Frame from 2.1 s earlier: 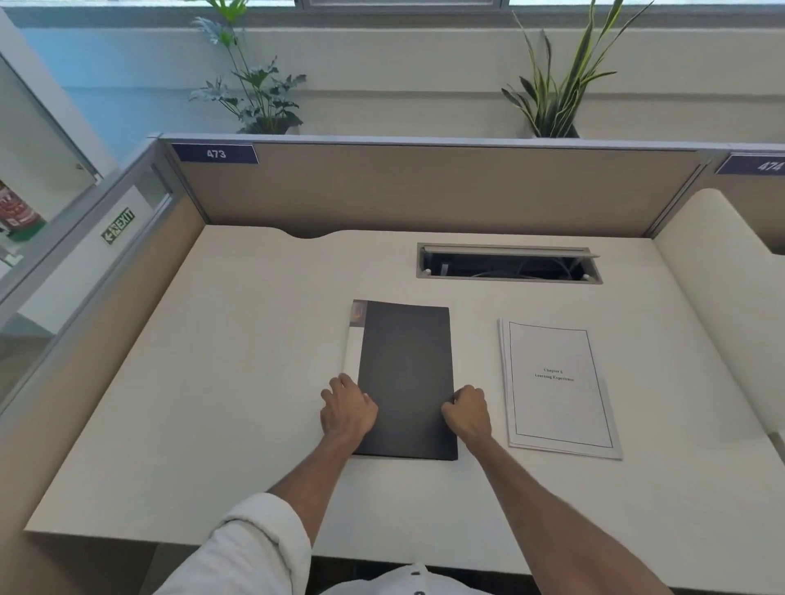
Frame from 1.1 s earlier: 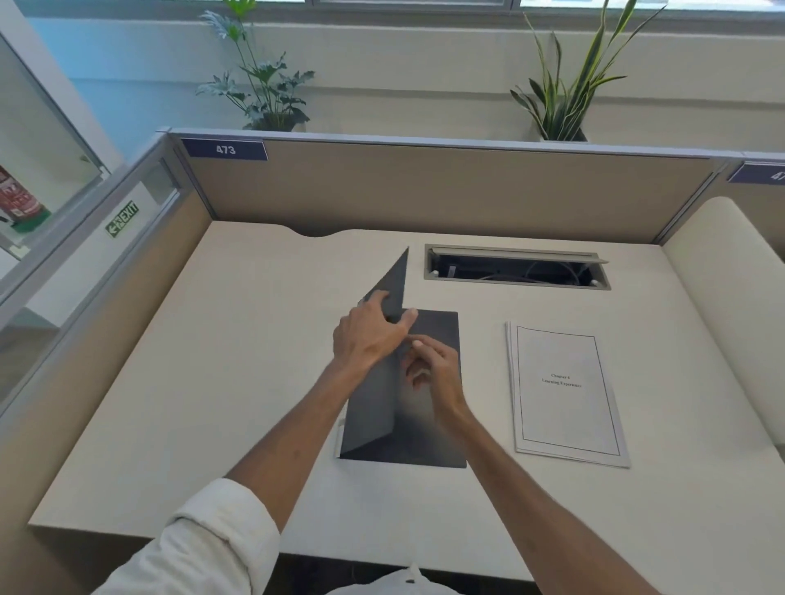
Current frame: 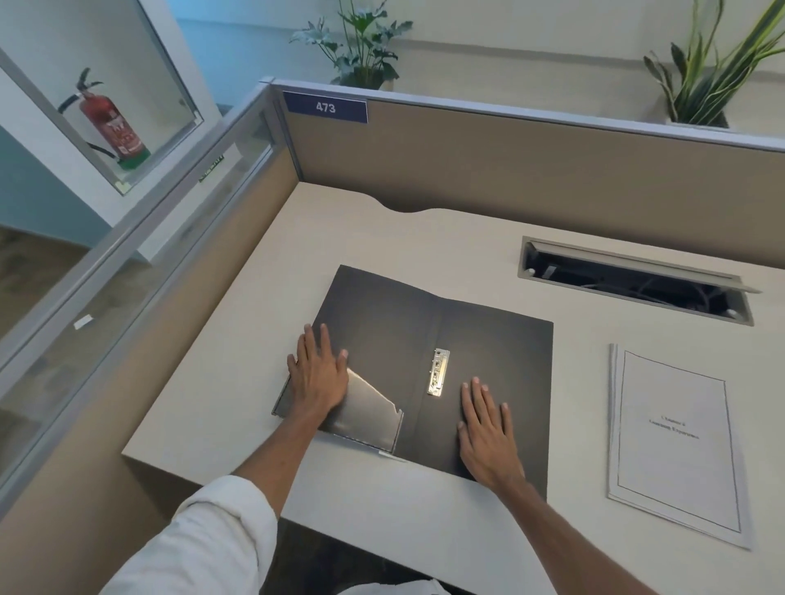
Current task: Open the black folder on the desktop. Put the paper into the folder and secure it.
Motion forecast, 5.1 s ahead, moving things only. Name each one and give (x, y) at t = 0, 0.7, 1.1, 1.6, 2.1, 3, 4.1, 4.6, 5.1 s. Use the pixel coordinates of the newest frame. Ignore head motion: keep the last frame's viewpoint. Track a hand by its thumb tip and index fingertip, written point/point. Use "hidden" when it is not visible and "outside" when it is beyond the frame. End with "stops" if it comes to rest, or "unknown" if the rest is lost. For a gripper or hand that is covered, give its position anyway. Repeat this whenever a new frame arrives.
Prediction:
left hand: (342, 352)/(319, 328) (404, 372)/(393, 336) (432, 382)/(430, 342) (432, 386)/(427, 345) (433, 376)/(441, 355) (437, 346)/(444, 330) (611, 416)/(605, 388) (624, 430)/(608, 412) (617, 437)/(605, 402)
right hand: (466, 422)/(469, 387) (477, 405)/(483, 374) (489, 402)/(502, 371) (490, 402)/(503, 371) (490, 402)/(502, 372) (490, 402)/(503, 372) (700, 456)/(717, 432) (735, 458)/(741, 454) (732, 462)/(731, 452)

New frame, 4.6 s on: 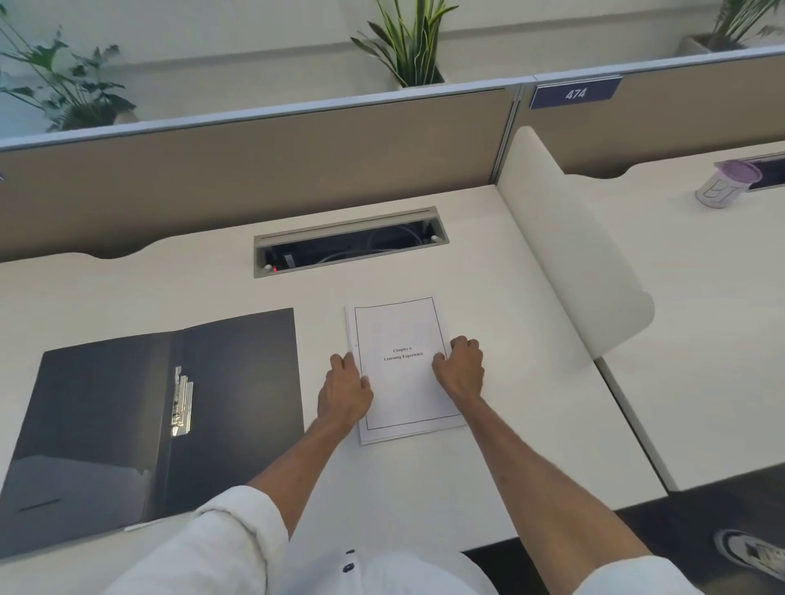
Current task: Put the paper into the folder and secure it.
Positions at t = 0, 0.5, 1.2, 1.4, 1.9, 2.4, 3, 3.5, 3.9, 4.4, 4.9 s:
stack of white printed paper: (404, 366) (405, 365) (363, 359) (316, 370) (252, 394) (236, 398) (237, 399) (231, 399) (231, 400) (231, 400) (237, 398)
left hand: (360, 378)/(349, 368) (360, 386)/(347, 360) (312, 370)/(304, 354) (262, 388)/(259, 373) (183, 438)/(194, 424) (163, 448)/(175, 436) (168, 448)/(177, 437) (160, 457)/(171, 463) (162, 462)/(160, 474) (176, 466)/(158, 427) (210, 496)/(200, 425)
right hand: (443, 358)/(452, 351) (443, 361)/(445, 353) (403, 354)/(405, 348) (357, 364)/(358, 359) (292, 386)/(295, 378) (278, 389)/(282, 379) (285, 393)/(295, 387) (281, 397)/(289, 391) (287, 395)/(292, 393) (279, 362)/(285, 358) (226, 344)/(228, 328)

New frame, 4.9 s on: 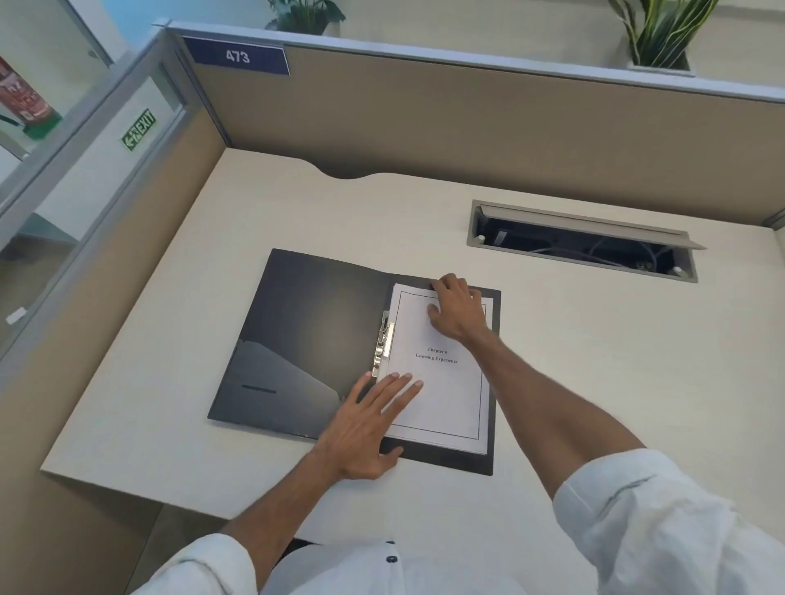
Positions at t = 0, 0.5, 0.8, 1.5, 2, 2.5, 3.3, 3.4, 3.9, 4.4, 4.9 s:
left hand: (406, 452)/(416, 383) (402, 440)/(412, 379) (403, 439)/(411, 379) (370, 385)/(366, 382) (374, 398)/(374, 397) (373, 400)/(375, 400) (366, 352)/(366, 335) (367, 349)/(367, 329) (368, 339)/(384, 303) (374, 327)/(389, 306) (376, 360)/(376, 353)
right hand: (436, 306)/(437, 289) (434, 303)/(435, 293) (433, 302)/(434, 291) (506, 372)/(497, 359) (499, 400)/(490, 393) (495, 405)/(490, 399) (424, 378)/(429, 336) stops

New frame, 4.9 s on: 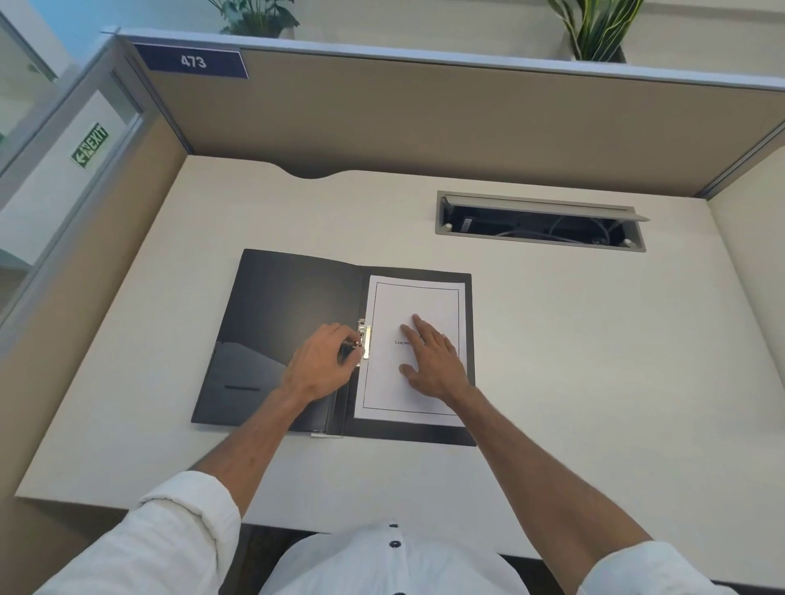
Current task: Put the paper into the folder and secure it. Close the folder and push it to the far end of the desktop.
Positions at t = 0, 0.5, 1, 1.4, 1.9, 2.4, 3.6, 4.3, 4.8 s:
black folder: (346, 343) (346, 343) (346, 343) (346, 343) (346, 343) (343, 349) (422, 353) (422, 357) (416, 356)
left hand: (357, 348)/(356, 341) (360, 354)/(343, 308) (359, 358)/(346, 315) (353, 357)/(341, 319) (259, 360)/(236, 333) (203, 346)/(210, 339) (420, 365)/(417, 324) (393, 387)/(398, 347) (387, 392)/(388, 351)
right hand: (402, 364)/(406, 324) (402, 364)/(407, 324) (402, 364)/(407, 323) (404, 364)/(408, 323) (319, 378)/(313, 335) (307, 381)/(296, 339) (479, 326)/(463, 334) (465, 404)/(463, 361) (419, 389)/(435, 348)

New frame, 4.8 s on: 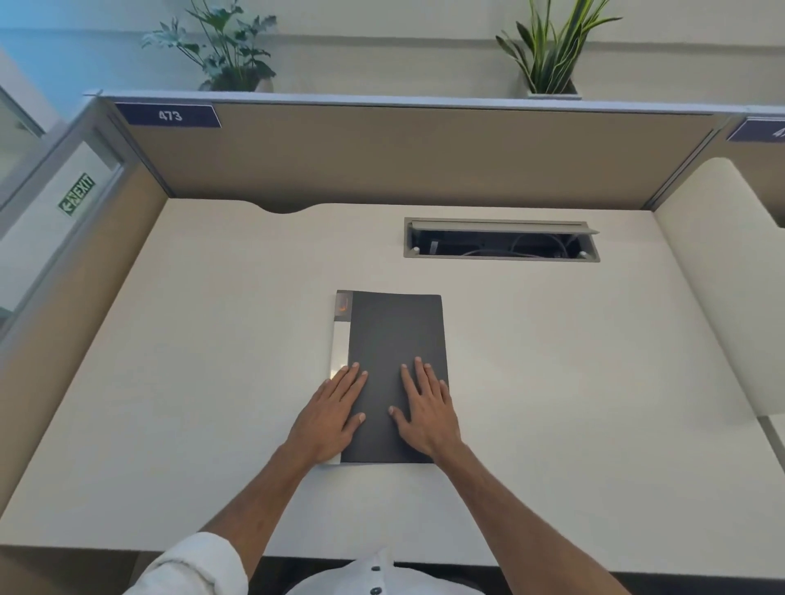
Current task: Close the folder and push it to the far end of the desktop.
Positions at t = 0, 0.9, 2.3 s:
black folder: (390, 374) (347, 314) (354, 257)
left hand: (361, 410)/(361, 370) (323, 345)/(320, 310) (329, 279)/(328, 251)
right hand: (392, 405)/(407, 365) (352, 339)/(363, 304) (356, 280)/(367, 249)

